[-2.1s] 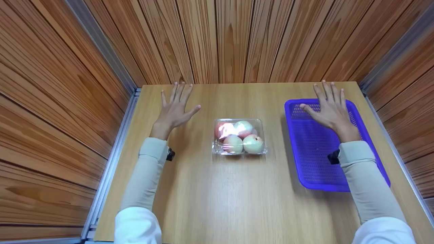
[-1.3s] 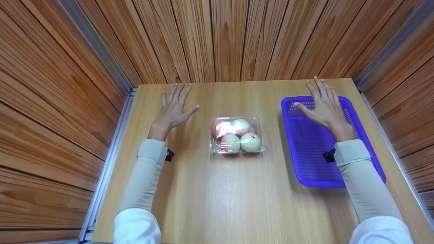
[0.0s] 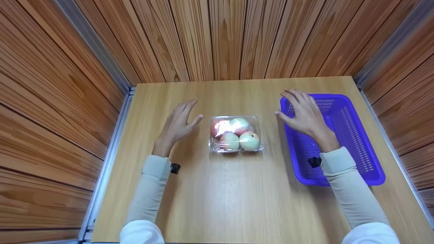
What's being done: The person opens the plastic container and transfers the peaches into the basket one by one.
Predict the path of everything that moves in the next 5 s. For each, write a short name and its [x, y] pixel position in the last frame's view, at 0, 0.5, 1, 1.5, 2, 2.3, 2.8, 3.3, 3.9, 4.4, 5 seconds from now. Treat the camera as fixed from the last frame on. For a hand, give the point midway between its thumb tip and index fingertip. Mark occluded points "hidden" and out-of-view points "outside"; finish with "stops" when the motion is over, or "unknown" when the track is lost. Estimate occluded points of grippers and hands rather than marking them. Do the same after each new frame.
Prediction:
left hand: [203, 108] [205, 114] [208, 120] [210, 127] [211, 133] [212, 135] [213, 139] [217, 140] stops
right hand: [282, 104] [275, 109] [270, 114] [262, 118] [253, 123] [248, 127] [243, 136] [240, 140] stops

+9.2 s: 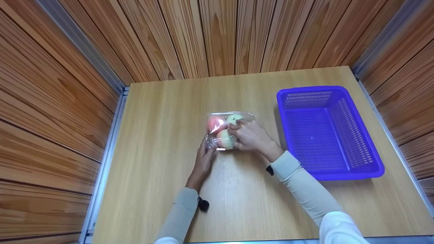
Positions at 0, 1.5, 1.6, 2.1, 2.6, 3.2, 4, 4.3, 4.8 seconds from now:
clear plastic clamshell container: [232, 131] [232, 130] [232, 130] [233, 129] [233, 129] [232, 127] [231, 123] stops
right hand: [235, 138] [233, 124] [234, 123] [235, 119] [236, 115] [237, 106] [242, 97] [244, 94] [246, 92]

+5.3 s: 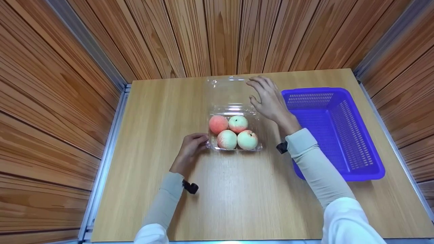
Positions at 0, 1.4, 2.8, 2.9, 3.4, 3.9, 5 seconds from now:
right hand: [251, 91] [247, 115] [247, 131] [247, 132] [245, 136] [244, 138] [244, 141]

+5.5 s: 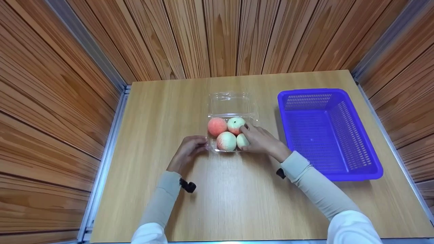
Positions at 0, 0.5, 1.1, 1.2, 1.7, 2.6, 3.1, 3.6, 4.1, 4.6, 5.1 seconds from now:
pale green-pink peach: [245, 141] [245, 141] [245, 141] [245, 141] [245, 140] [245, 138] [246, 137] [246, 134] [245, 131] [244, 128] [246, 126]
right hand: [242, 141] [242, 140] [243, 141] [243, 141] [242, 142] [244, 141] [244, 139] [244, 136] [244, 134] [244, 130] [245, 128]

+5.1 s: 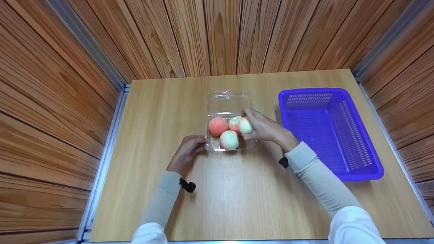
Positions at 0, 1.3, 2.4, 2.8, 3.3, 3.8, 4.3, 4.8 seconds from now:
pale green-pink peach: [246, 125] [252, 118] [259, 112] [261, 110] [266, 107] [271, 105] [274, 104] [278, 103]
right hand: [245, 128] [248, 121] [256, 115] [260, 113] [265, 110] [269, 109] [274, 107] [277, 106]

